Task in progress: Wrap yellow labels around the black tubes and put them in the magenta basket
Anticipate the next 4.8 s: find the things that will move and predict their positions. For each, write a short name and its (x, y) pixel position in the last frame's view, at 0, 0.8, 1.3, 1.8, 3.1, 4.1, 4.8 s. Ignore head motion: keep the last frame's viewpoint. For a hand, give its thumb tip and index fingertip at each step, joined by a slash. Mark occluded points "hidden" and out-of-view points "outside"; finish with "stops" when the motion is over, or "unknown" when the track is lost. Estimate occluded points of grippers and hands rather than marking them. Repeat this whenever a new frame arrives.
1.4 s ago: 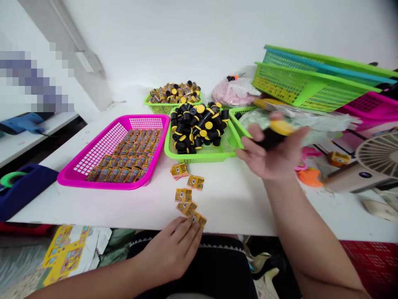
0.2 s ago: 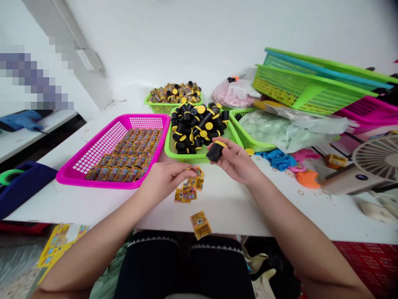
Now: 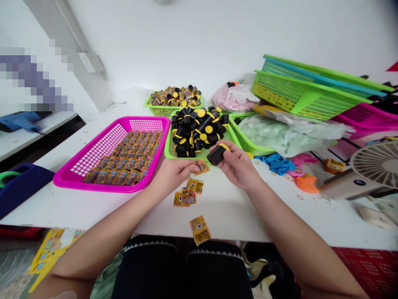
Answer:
black tube with yellow cap: (217, 154) (206, 160) (191, 166) (187, 180) (153, 142) hidden hidden
black tube with yellow cap: hidden hidden hidden hidden hidden (233, 142) (208, 165)
yellow printed label: (201, 167) (197, 168) (187, 168) (188, 186) (153, 143) hidden hidden
yellow printed label: (200, 230) (200, 230) (200, 230) (200, 230) (200, 230) (201, 237) (198, 174)
left hand: (198, 167)/(201, 167) (195, 169)/(198, 160) (197, 173)/(180, 140) (203, 191)/(198, 152) (156, 148)/(153, 146) (195, 252)/(206, 239) (200, 174)/(196, 151)
right hand: (224, 152)/(218, 144) (209, 158)/(205, 152) (190, 187)/(188, 158) (188, 192)/(181, 176) (196, 152)/(197, 142) (230, 145)/(234, 133) (213, 158)/(208, 157)

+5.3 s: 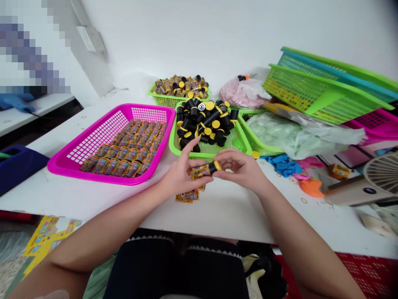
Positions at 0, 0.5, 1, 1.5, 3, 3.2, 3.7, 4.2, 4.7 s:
black tube with yellow cap: (210, 169) (202, 163) (196, 176) (198, 171) hidden hidden hidden hidden hidden
black tube with yellow cap: hidden hidden hidden hidden hidden (221, 135) (241, 148) (242, 152) (224, 160)
yellow printed label: (200, 173) (198, 164) (194, 167) (190, 171) hidden hidden hidden hidden hidden
yellow printed label: (183, 196) (183, 196) (183, 196) (183, 196) hidden (180, 193) (195, 225) (216, 164) (212, 168)
yellow printed label: (192, 194) (192, 194) (192, 194) (192, 194) hidden (192, 193) (186, 204) stops
left hand: (213, 179)/(198, 138) (212, 169)/(178, 134) (211, 193)/(209, 153) (205, 180)/(201, 152) (203, 211)/(206, 193) (201, 234)/(197, 197) (184, 244)/(197, 232) (218, 164)/(216, 150) (209, 167)/(194, 135)
right hand: (215, 174)/(213, 161) (200, 178)/(204, 159) (197, 186)/(192, 171) (199, 181)/(194, 171) (191, 148)/(193, 146) (217, 131)/(216, 130) (246, 147)/(240, 138) (246, 152)/(248, 146) (226, 161)/(233, 155)

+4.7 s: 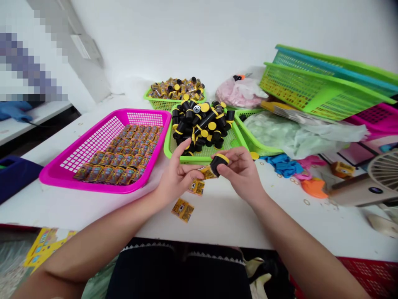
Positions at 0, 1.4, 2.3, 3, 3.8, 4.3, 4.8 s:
black tube with yellow cap: (219, 164) (201, 172) (202, 175) (195, 189) (139, 134) (130, 138) hidden
yellow printed label: (207, 173) (198, 173) (201, 179) (193, 193) (137, 134) (129, 138) hidden
left hand: (204, 172)/(188, 139) (208, 181)/(195, 143) (217, 187)/(207, 156) (213, 208)/(214, 157) (144, 142)/(142, 135) (135, 142)/(138, 139) (174, 194)/(186, 183)
right hand: (220, 165)/(228, 159) (205, 170)/(209, 172) (205, 186)/(204, 167) (198, 208)/(195, 196) (193, 150)/(192, 139) (195, 151)/(189, 147) (205, 155)/(200, 149)

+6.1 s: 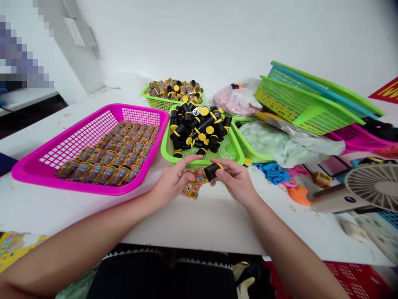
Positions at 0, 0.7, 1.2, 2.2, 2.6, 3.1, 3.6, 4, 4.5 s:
black tube with yellow cap: (213, 172) (196, 181) (192, 174) (188, 177) (123, 127) hidden hidden hidden hidden
black tube with yellow cap: hidden hidden hidden hidden hidden (211, 143) (222, 158) (219, 162) (227, 160)
yellow printed label: (199, 175) (192, 182) (190, 176) (186, 183) (120, 127) hidden hidden hidden hidden
yellow printed label: (191, 191) (191, 191) (191, 191) (191, 191) (191, 191) (191, 191) (190, 213) (183, 197) (202, 176)
left hand: (196, 172)/(200, 158) (204, 190)/(205, 160) (207, 180)/(189, 148) (199, 185)/(194, 161) (134, 136)/(128, 127) (129, 135)/(124, 129) (195, 251)/(195, 221) (176, 217)/(185, 209) (212, 180)/(206, 178)
right hand: (215, 173)/(211, 161) (202, 187)/(198, 173) (192, 193)/(196, 169) (187, 191)/(182, 179) (195, 145)/(204, 142) (200, 148)/(203, 142) (214, 164)/(220, 160) (210, 168)/(215, 163) (223, 161)/(232, 160)

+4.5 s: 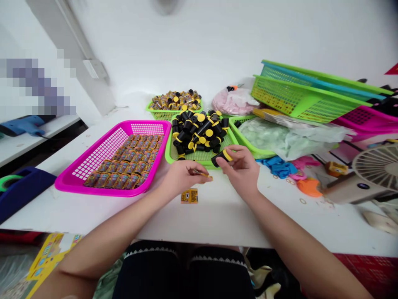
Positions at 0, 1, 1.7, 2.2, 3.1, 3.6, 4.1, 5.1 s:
black tube with yellow cap: (223, 158) (209, 167) (204, 174) (203, 179) (191, 169) (119, 141) hidden hidden
black tube with yellow cap: hidden hidden hidden hidden hidden hidden (206, 151) (226, 149)
yellow printed label: (204, 175) (204, 176) (198, 177) (200, 181) (189, 171) (120, 142) hidden hidden
yellow printed label: (190, 196) (190, 196) (190, 196) (190, 196) (190, 196) (190, 196) (190, 196) (185, 225)
left hand: (212, 178)/(207, 177) (204, 173)/(204, 183) (207, 183)/(196, 149) (207, 186)/(199, 152) (200, 173)/(187, 144) (131, 142)/(127, 143) (127, 152)/(125, 152) (178, 245)/(189, 229)
right hand: (219, 160)/(227, 158) (213, 163)/(221, 167) (200, 173)/(208, 167) (210, 168)/(221, 184) (190, 183)/(188, 168) (202, 146)/(204, 122) (206, 155)/(202, 152) (219, 153)/(225, 143)

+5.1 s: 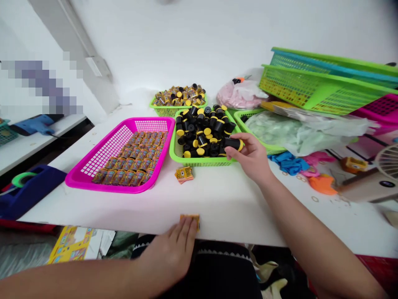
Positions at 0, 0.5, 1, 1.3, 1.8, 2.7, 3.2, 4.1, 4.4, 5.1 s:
black tube with yellow cap: (233, 145) (219, 151) (220, 159) (216, 164) (215, 168) (212, 171) (209, 171) (197, 167) (196, 171) (194, 175)
yellow printed label: (190, 221) (205, 189) (203, 166) (203, 170) (199, 173) (194, 175) (195, 173) (192, 169) (192, 174) (190, 177)
left hand: (184, 239)/(194, 224) (204, 189)/(208, 187) (201, 166)/(204, 174) (204, 170)/(209, 172) (211, 181)/(212, 160) (209, 180)/(192, 141) (206, 181)/(191, 141) (207, 173)/(179, 138) (210, 181)/(191, 148) (205, 187)/(193, 144)
right hand: (226, 148)/(232, 138) (219, 156)/(219, 145) (225, 159)/(220, 151) (215, 168)/(214, 158) (215, 160)/(209, 158) (208, 165)/(224, 169) (206, 169)/(224, 170) (202, 177)/(201, 159) (199, 184)/(192, 165) (194, 191)/(188, 177)

